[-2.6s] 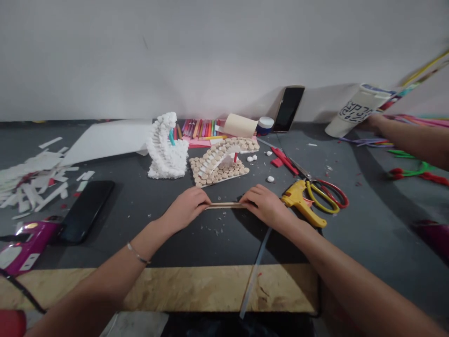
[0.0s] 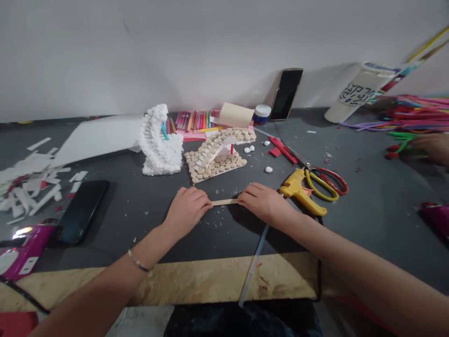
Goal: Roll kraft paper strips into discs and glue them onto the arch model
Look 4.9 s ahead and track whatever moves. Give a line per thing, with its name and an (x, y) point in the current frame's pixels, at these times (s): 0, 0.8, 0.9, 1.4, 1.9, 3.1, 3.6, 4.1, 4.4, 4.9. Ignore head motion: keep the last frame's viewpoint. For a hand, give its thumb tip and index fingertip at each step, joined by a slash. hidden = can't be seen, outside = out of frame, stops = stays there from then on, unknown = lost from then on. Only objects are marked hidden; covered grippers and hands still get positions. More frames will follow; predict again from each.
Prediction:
kraft paper strip: (224, 202) (225, 201) (226, 201) (233, 194) (238, 199) (238, 200) (235, 203) (236, 204) (234, 202) (240, 200)
left hand: (211, 205)/(208, 208) (209, 200)/(210, 200) (209, 202)/(210, 205) (216, 198)/(218, 201) (222, 205)/(225, 212) (228, 203)/(232, 204) (224, 197)/(224, 197) (224, 195)/(219, 195) (227, 192)/(224, 195) (231, 196)/(227, 196)
right hand: (240, 201)/(241, 205) (241, 196)/(242, 198) (241, 197)/(241, 200) (253, 195)/(249, 195) (255, 196)/(248, 199) (247, 200)/(240, 202) (247, 203)/(241, 205) (244, 209)/(240, 211) (243, 210)/(240, 211) (247, 205)/(248, 207)

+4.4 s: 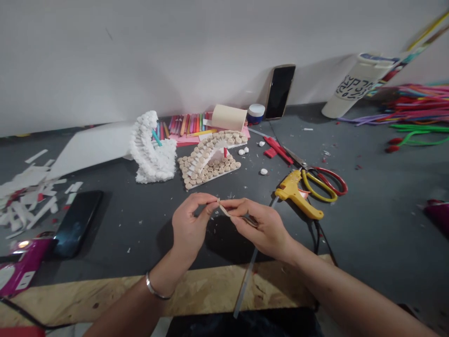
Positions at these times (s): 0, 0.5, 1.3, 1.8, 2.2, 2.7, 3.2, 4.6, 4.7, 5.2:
kraft paper strip: (225, 212) (231, 209) (238, 221) (238, 218) (238, 215) (236, 213) (236, 218) (230, 211) (230, 210) (240, 212)
left hand: (217, 201)/(216, 203) (222, 204)/(219, 205) (241, 230)/(233, 230) (238, 224)/(232, 222) (238, 222)/(232, 218) (232, 213)/(232, 214) (234, 218)/(228, 216) (227, 212)/(229, 213) (226, 212)/(231, 211) (228, 215)/(235, 206)
right hand: (234, 219)/(230, 221) (238, 214)/(239, 216) (241, 216)/(245, 222) (242, 214)/(245, 219) (241, 210)/(243, 215) (241, 211)/(244, 216) (241, 215)/(243, 222) (234, 210)/(231, 211) (234, 210)/(231, 211) (234, 211)/(234, 216)

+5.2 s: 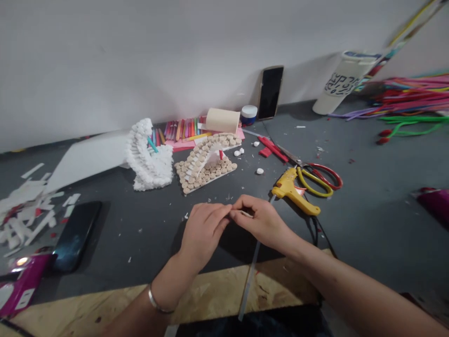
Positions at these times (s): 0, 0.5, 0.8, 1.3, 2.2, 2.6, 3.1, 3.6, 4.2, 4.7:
kraft paper strip: (239, 213) (233, 219) (233, 212) (228, 220) (231, 219) (229, 217) (230, 219) (231, 220) (227, 215) (231, 218)
left hand: (226, 217)/(232, 207) (229, 223)/(229, 223) (218, 212)/(220, 213) (226, 220)/(228, 218) (230, 220)/(229, 219) (229, 218)/(228, 216) (225, 216)/(225, 217) (231, 221)/(232, 218) (224, 216)/(225, 216) (227, 218)/(226, 221)
right hand: (232, 213)/(232, 218) (223, 229)/(223, 231) (242, 220)/(229, 207) (227, 219)/(232, 229) (230, 218)/(230, 225) (229, 217)/(234, 221) (233, 220)/(225, 224) (231, 220)/(236, 224) (230, 216)/(233, 219) (229, 221)/(230, 214)

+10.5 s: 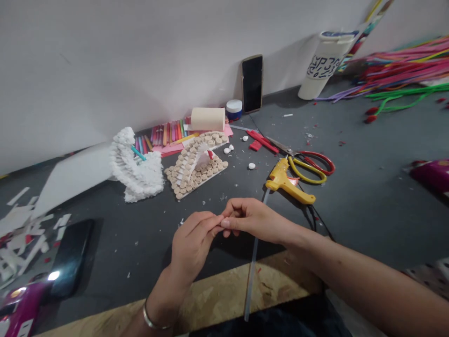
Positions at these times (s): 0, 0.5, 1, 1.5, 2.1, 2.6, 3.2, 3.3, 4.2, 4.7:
kraft paper strip: (221, 224) (220, 219) (219, 216) (221, 219) (216, 214) (216, 216) (210, 213) (209, 211) (202, 213) (195, 210)
yellow hot glue gun: (284, 181) (284, 181) (284, 181) (284, 181) (284, 181) (284, 181) (284, 181) (284, 181) (285, 173) (240, 234)
left hand: (218, 225)/(224, 220) (221, 219)/(222, 218) (220, 217)/(219, 219) (223, 219)/(222, 222) (219, 219)/(219, 208) (222, 219)/(218, 211) (217, 215)/(210, 212) (214, 214)/(207, 211) (207, 214)/(203, 212) (199, 211)/(197, 210)
right hand: (218, 222)/(225, 223) (219, 216)/(228, 221) (223, 214)/(223, 210) (221, 222)/(225, 222) (223, 213)/(223, 215) (223, 213)/(223, 215) (252, 192)/(247, 186) (278, 184)/(275, 174) (276, 193)/(270, 184) (230, 248)/(236, 244)

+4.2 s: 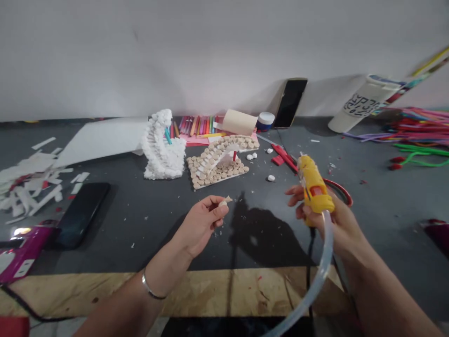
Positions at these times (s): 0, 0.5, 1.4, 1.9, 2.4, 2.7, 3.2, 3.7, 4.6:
yellow hot glue gun: (315, 188) (258, 233) (258, 234) (262, 231) (262, 231) (264, 229) (274, 201) (272, 198) (274, 204)
left hand: (231, 205)/(223, 204) (223, 201)/(217, 200) (226, 203)/(220, 202) (225, 202)/(218, 201) (228, 208)/(221, 203) (227, 206)/(219, 202) (221, 201)/(215, 202) (225, 204)/(218, 205) (224, 205)/(220, 207)
right hand: (299, 206)/(294, 196) (243, 243)/(248, 243) (242, 238)/(254, 244) (246, 234)/(257, 242) (247, 233)/(258, 243) (248, 231)/(260, 241) (270, 209)/(280, 209) (275, 195)/(265, 179) (241, 215)/(223, 199)

